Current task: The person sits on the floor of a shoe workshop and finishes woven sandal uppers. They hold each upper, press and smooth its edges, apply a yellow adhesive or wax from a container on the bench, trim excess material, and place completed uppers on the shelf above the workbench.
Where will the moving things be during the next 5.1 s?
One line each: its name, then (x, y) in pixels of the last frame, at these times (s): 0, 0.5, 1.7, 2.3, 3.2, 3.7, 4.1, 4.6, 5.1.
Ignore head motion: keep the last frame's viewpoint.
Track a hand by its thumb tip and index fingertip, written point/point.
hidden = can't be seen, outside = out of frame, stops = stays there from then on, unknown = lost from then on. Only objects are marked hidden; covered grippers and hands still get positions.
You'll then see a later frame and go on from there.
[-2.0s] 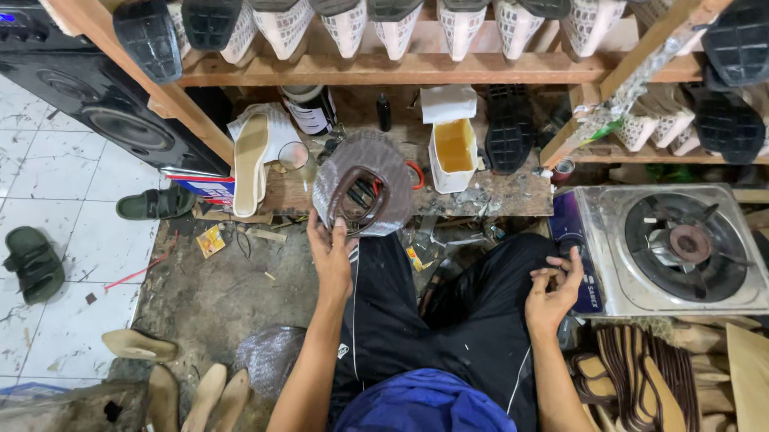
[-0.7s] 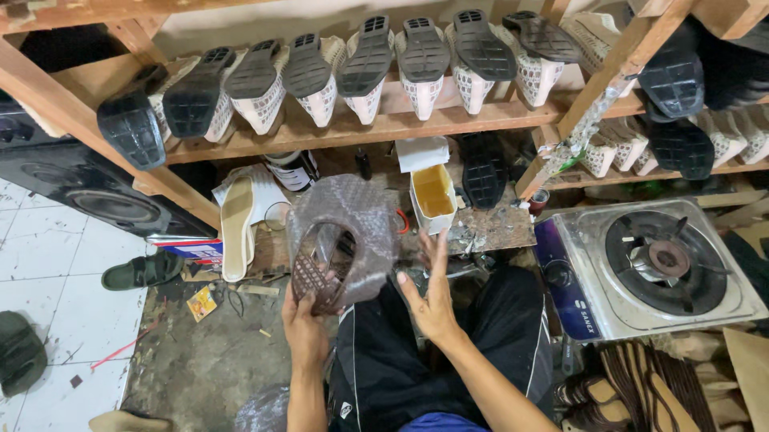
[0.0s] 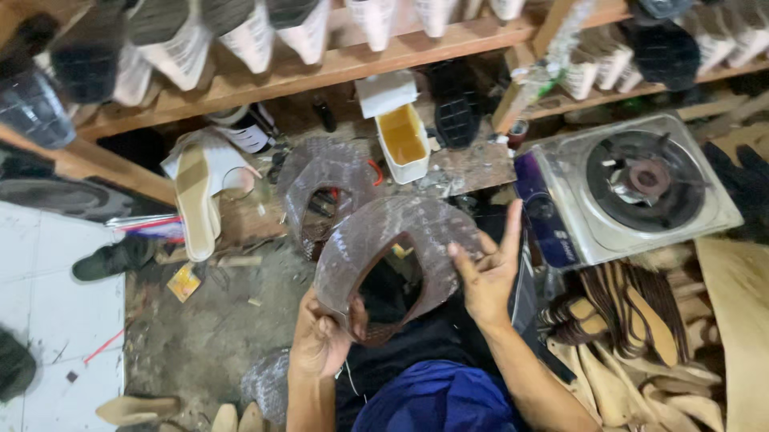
brown woven sandal upper: (394, 264) (436, 280) (286, 302) (295, 252) (333, 346) (351, 355) (333, 365) (354, 364) (367, 353)
left hand: (332, 323)/(345, 288) (353, 278)/(385, 263) (362, 300)/(356, 282) (374, 288)/(367, 259) (355, 281)/(351, 263) (339, 272)/(335, 253) (333, 270)/(338, 258) (335, 275)/(343, 255) (332, 269)/(331, 254)
right hand: (452, 247)/(522, 203) (505, 246)/(554, 199) (436, 178)/(406, 153) (423, 256)/(387, 242) (422, 279)/(384, 275) (439, 175)/(411, 153) (437, 171)/(426, 172) (410, 270)/(375, 259) (404, 275)/(378, 274)

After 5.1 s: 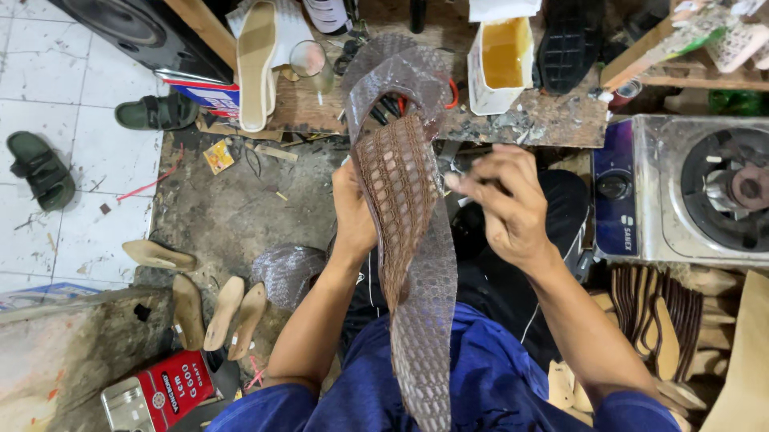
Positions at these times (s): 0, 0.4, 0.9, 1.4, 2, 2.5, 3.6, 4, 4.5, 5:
brown woven sandal upper: (411, 258) (405, 256) (407, 202) (395, 206) (404, 209) (385, 208) (357, 221) (379, 218) (347, 213) (363, 246)
left hand: (401, 165)/(403, 149) (392, 169)/(385, 145) (428, 197)/(431, 169) (416, 208)/(425, 186) (430, 209)/(432, 169) (412, 200)/(412, 167) (393, 198)/(406, 182) (415, 197)/(429, 185) (388, 185)/(399, 175) (403, 210)/(421, 209)
right hand: (474, 193)/(450, 181) (475, 202)/(441, 191) (449, 195)/(478, 118) (531, 102)/(503, 73) (477, 173)/(442, 146) (472, 194)/(444, 182) (532, 107)/(513, 99) (482, 186)/(442, 170) (478, 183)/(451, 186) (530, 96)/(509, 50)

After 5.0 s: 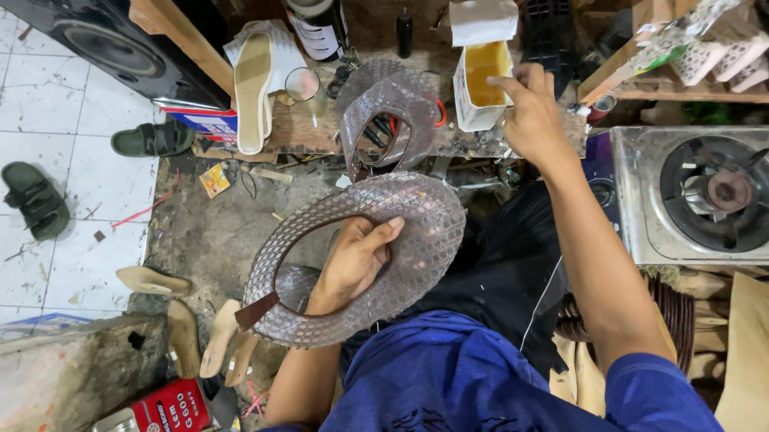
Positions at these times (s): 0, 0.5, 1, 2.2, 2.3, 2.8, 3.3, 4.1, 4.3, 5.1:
brown woven sandal upper: (358, 258) (360, 251) (354, 254) (352, 254) (361, 260) (364, 255) (362, 247) (350, 232) (363, 240) (367, 228)
left hand: (396, 221)/(413, 219) (401, 217)/(413, 230) (393, 223)/(409, 219) (389, 227)/(399, 214) (391, 229)/(404, 217) (393, 221)/(403, 211) (392, 215)/(401, 199) (396, 233)/(398, 211) (406, 230)/(411, 211) (419, 212)/(410, 212)
right hand: (510, 112)/(488, 70) (492, 161)/(469, 147) (526, 165)/(452, 182) (495, 130)/(486, 107) (488, 102)/(490, 77) (502, 154)/(470, 152) (511, 221)/(449, 195) (509, 117)/(496, 86) (510, 112)/(484, 82) (466, 218)/(446, 207)

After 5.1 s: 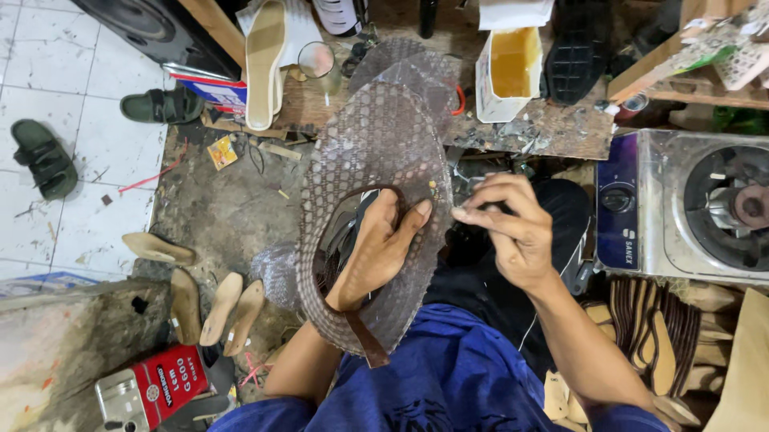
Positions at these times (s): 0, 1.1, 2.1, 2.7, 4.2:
brown woven sandal upper: (375, 218) (377, 202) (388, 186) (374, 179) (395, 182)
left hand: (429, 207)/(420, 205) (412, 209)/(419, 190) (411, 185)/(403, 165) (397, 180)/(393, 160) (403, 168)/(401, 160)
right hand: (478, 217)/(458, 205) (534, 105)/(522, 73) (474, 220)/(442, 221) (466, 233)/(435, 230) (427, 271)/(501, 183)

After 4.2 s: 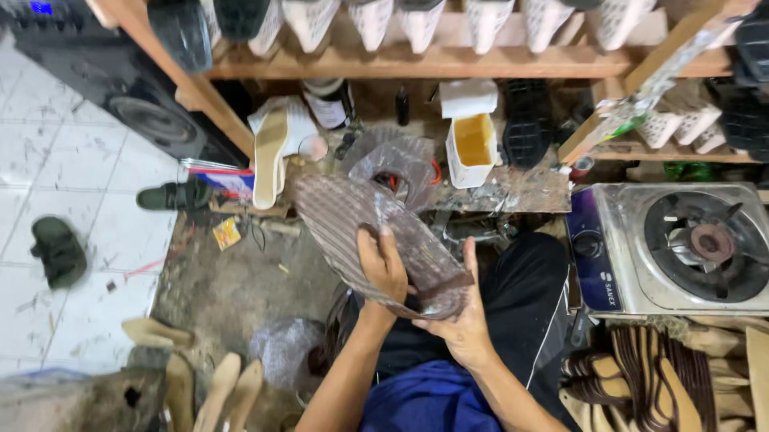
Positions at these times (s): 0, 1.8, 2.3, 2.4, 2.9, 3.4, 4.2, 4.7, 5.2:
brown woven sandal upper: (382, 246) hidden hidden outside outside hidden hidden hidden hidden
brown woven sandal upper: (392, 166) (392, 166) (392, 166) (392, 166) (392, 166) (392, 166) (392, 166) (392, 166) (390, 192)
right hand: (416, 325)/(474, 239) (510, 255)/(538, 223) (519, 250)/(546, 221) (511, 252)/(548, 222) (507, 273)/(543, 241) (484, 263)/(509, 227) (451, 262)/(468, 223) (456, 263)/(470, 226) (454, 260)/(467, 218)

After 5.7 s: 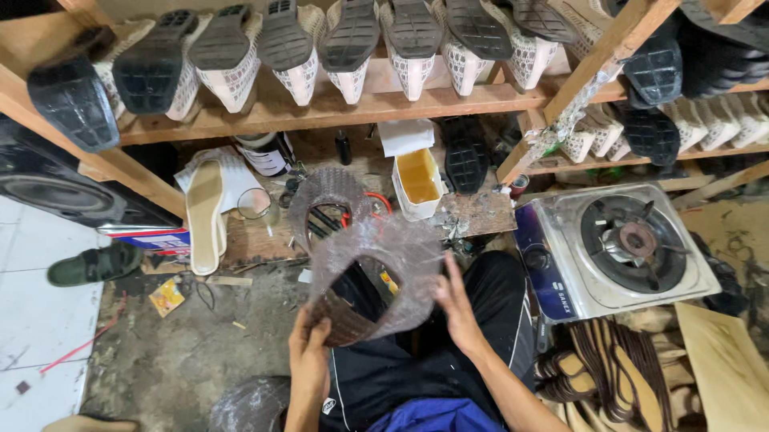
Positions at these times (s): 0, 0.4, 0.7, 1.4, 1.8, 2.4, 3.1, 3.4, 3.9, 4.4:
brown woven sandal upper: (375, 278) (431, 299) (432, 303) (414, 283) (421, 282) (423, 309) (387, 297) (378, 307) (311, 297) (331, 297)
left hand: (327, 320)/(323, 295) (352, 335)/(373, 302) (397, 349)/(406, 308) (372, 310)/(364, 295) (341, 341)/(351, 303) (346, 346)/(353, 323) (409, 374)/(402, 331) (405, 376)/(394, 341) (362, 334)/(354, 306) (374, 334)/(361, 289)
right hand: (441, 283)/(450, 248) (472, 277)/(526, 236) (465, 280)/(529, 240) (450, 270)/(511, 228) (454, 259)/(508, 217) (453, 271)/(482, 217) (450, 200)/(429, 179) (464, 194)/(435, 181) (458, 200)/(442, 192) (413, 300)/(379, 290)

